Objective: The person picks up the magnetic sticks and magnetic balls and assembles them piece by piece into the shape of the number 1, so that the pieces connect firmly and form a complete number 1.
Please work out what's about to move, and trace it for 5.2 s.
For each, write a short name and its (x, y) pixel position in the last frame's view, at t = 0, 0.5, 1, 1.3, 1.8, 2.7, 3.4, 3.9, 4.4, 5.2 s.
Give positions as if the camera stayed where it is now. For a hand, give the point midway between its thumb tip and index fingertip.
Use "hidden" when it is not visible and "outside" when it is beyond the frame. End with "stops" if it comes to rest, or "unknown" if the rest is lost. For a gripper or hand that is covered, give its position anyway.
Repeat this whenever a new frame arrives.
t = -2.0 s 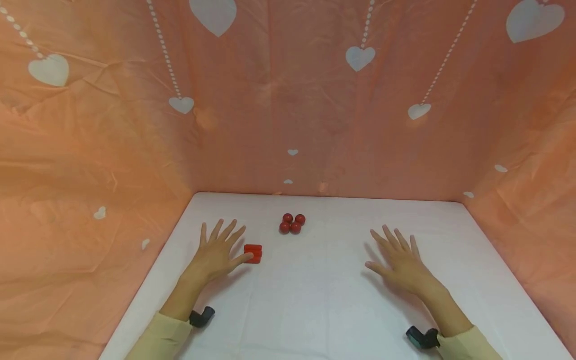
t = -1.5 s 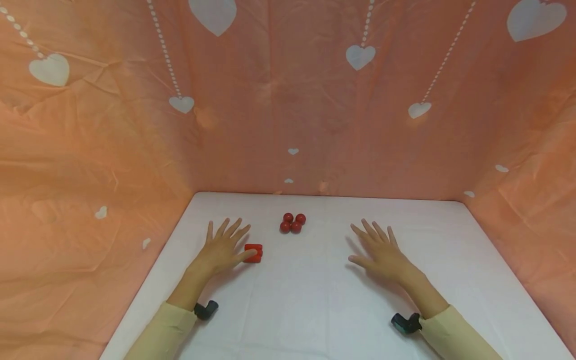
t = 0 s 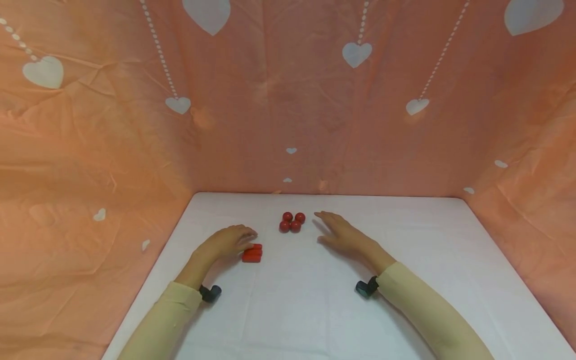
red magnetic stick: (255, 246) (255, 246) (255, 246) (255, 246) (258, 241) (278, 240) (289, 243) (298, 246) (306, 247) (313, 252)
red magnetic ball: (300, 217) (300, 217) (300, 217) (300, 217) (300, 217) (301, 215) (312, 211) (321, 215) (326, 227) (327, 239)
left hand: (250, 242) (249, 246) (248, 247) (248, 247) (253, 243) (274, 242) (284, 246) (292, 250) (300, 252) (308, 256)
right hand: (313, 226) (308, 221) (302, 219) (300, 217) (296, 217) (298, 216) (309, 211) (317, 217) (322, 230) (323, 241)

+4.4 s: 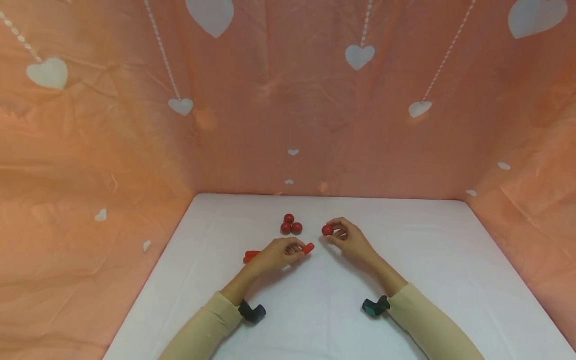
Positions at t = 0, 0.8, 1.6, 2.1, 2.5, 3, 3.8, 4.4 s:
red magnetic stick: (307, 250) (314, 255) (320, 253) (321, 252) (321, 255) stops
red magnetic ball: (328, 230) (329, 242) (330, 244) stops
left hand: (301, 255) (309, 259) (315, 258) (316, 258) (311, 253) (299, 237) (296, 227) (297, 228)
right hand: (323, 232) (324, 244) stops

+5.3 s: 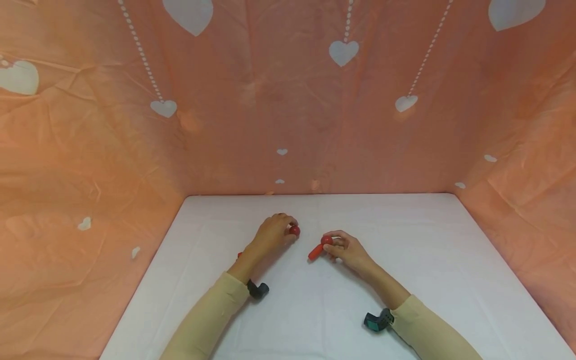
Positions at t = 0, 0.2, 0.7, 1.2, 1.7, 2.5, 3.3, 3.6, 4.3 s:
red magnetic ball: (294, 231) (295, 234) (297, 243) (297, 251) (301, 255) stops
left hand: (293, 233) (294, 236) (295, 245) (295, 253) (298, 257) stops

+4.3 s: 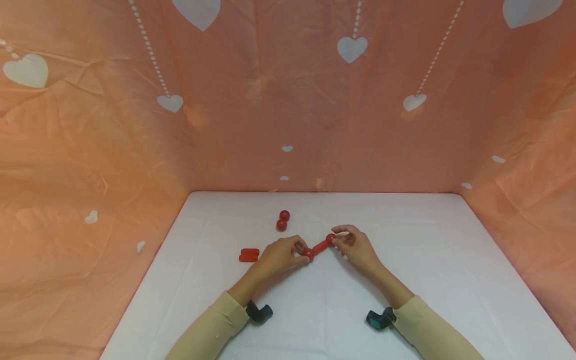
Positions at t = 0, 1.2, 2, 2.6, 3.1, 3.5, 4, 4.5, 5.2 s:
left hand: (305, 256) (304, 254) (304, 254) (305, 255) (304, 255) (291, 251) (270, 245) (254, 244) (247, 251)
right hand: (330, 237) (310, 251) (307, 254) (307, 255) (307, 255) (308, 254) stops

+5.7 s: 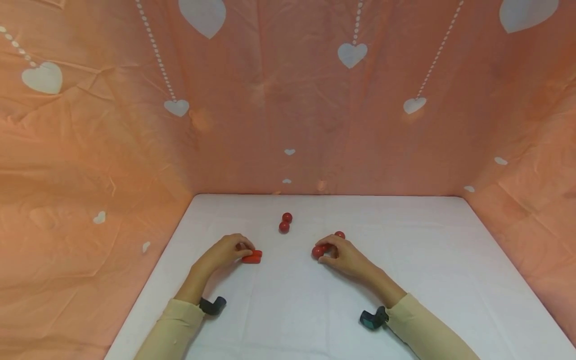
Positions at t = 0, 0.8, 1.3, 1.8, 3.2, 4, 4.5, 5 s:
red magnetic stick: (253, 253) (254, 249) (259, 245) (269, 247) (297, 262) (304, 262) stops
left hand: (249, 254) (249, 252) (255, 246) (263, 249) (294, 267) (301, 266) stops

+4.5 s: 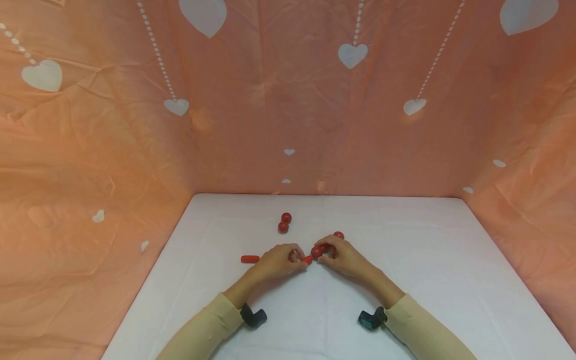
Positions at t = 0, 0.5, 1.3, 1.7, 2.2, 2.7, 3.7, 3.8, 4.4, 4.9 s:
left hand: (303, 264) (304, 263) (303, 264) (300, 258) (286, 236) (280, 228) stops

